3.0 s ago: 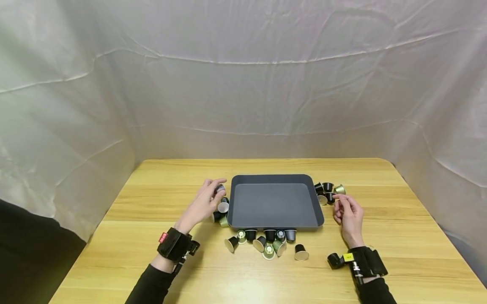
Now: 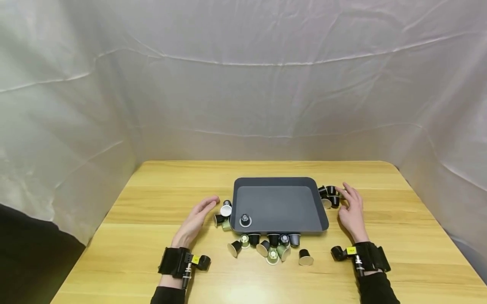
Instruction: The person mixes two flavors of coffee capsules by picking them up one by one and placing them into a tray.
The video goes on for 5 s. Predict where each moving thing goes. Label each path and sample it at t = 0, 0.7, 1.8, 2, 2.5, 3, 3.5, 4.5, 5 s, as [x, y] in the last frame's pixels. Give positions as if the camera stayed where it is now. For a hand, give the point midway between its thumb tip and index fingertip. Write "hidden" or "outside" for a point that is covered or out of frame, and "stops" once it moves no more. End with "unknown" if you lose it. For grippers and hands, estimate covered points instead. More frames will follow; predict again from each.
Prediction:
green coffee capsule: [344, 197] [344, 201] [350, 200] [354, 198] [353, 195] [330, 196] [317, 204] [306, 216] [306, 216]
right hand: [338, 198] [341, 199] [342, 195] [345, 192] [342, 190] [324, 197] [313, 203] [327, 195] [327, 196]

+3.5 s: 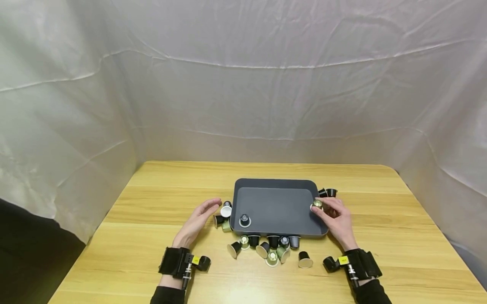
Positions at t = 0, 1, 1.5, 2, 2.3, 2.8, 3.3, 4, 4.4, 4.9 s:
green coffee capsule: [317, 206] [306, 218] stops
black coffee capsule: [218, 220] [218, 220] [218, 220] [216, 219] [214, 216] [213, 214] [209, 211] [210, 203] [218, 200] [227, 197]
right hand: [313, 205] [328, 198] stops

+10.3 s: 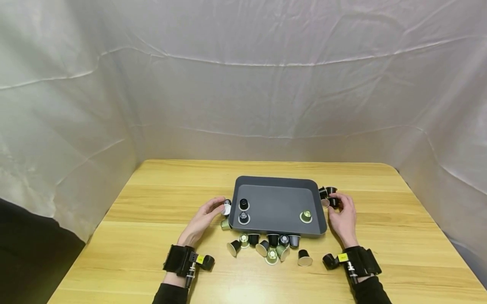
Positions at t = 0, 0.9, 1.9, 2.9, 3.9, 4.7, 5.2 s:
black coffee capsule: [334, 203] [341, 201] [343, 196] [320, 200] [315, 204] [301, 205] [301, 205]
right hand: [328, 202] [334, 197] [337, 192] [315, 200] [312, 202] [313, 201] [327, 196]

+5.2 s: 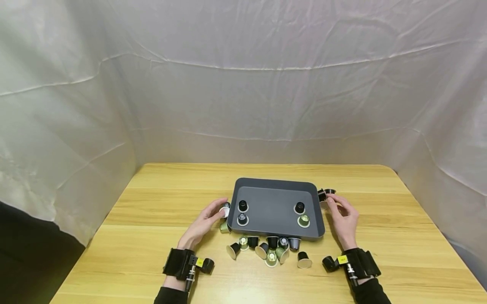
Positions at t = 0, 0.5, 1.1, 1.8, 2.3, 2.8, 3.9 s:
gray coffee capsule: [227, 205] [225, 205] [223, 205] [221, 208] [217, 209] [216, 207] [234, 195]
left hand: [224, 206] [225, 208] [221, 206] [219, 206] [217, 209] [217, 206] [236, 195]

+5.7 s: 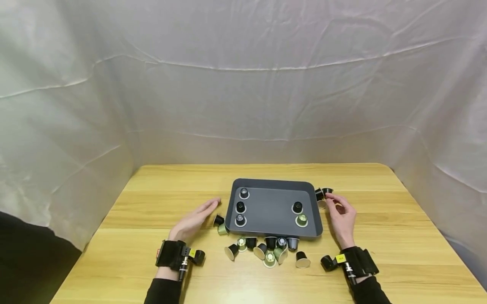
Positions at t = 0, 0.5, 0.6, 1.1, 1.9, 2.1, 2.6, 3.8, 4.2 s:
right hand: [325, 197] [321, 198] [321, 197] [319, 198] stops

